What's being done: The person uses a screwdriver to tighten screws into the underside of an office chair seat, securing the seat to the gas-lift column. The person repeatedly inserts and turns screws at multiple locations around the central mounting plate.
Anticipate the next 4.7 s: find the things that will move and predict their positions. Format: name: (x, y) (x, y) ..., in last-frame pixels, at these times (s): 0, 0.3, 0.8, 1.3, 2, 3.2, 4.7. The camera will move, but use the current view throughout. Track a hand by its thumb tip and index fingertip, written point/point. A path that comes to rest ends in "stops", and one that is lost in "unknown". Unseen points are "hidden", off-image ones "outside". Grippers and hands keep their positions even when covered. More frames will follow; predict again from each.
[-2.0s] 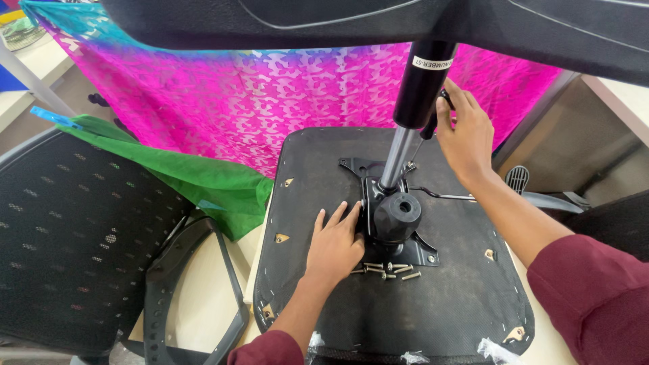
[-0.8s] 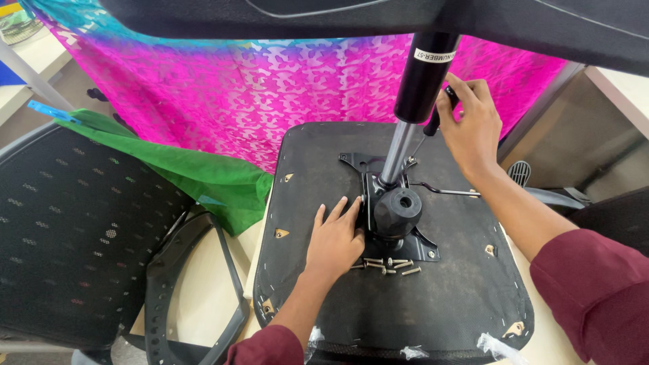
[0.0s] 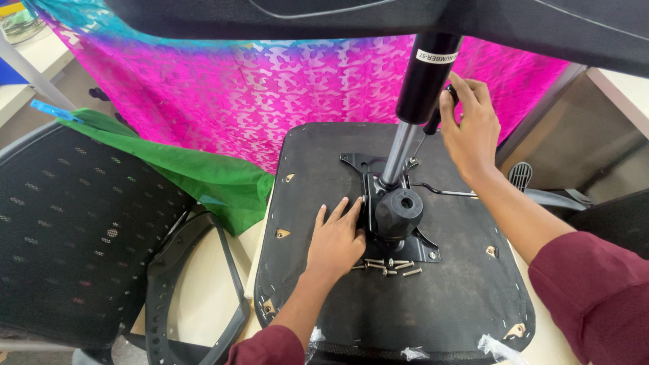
right hand: (446, 96)/(452, 74) (444, 99)/(453, 73) (449, 95)/(454, 68) (444, 98)/(450, 78) (444, 97)/(454, 81) (452, 93)/(458, 70) (455, 89)/(461, 61)

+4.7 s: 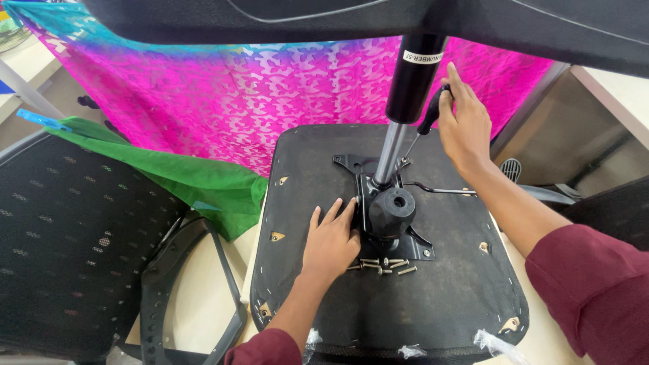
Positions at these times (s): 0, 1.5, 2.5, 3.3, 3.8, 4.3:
right hand: (443, 88)/(448, 61) (439, 93)/(445, 66) (440, 95)/(443, 76) (438, 97)/(447, 64) (436, 100)/(440, 79) (443, 93)/(448, 70)

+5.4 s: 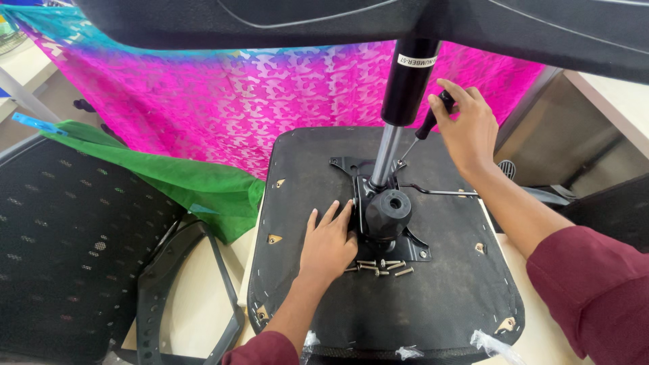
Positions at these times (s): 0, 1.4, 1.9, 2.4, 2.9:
black-handled screwdriver: (427, 125) (424, 127) (432, 132) (452, 130) (508, 158)
left hand: (350, 234)/(348, 202) (349, 234)/(348, 202) (349, 233)/(348, 202) (347, 228)/(348, 199) (347, 261)/(346, 255)
right hand: (436, 101)/(443, 83) (421, 103)/(444, 103) (425, 103)/(452, 120) (453, 104)/(472, 123) (557, 119)/(547, 157)

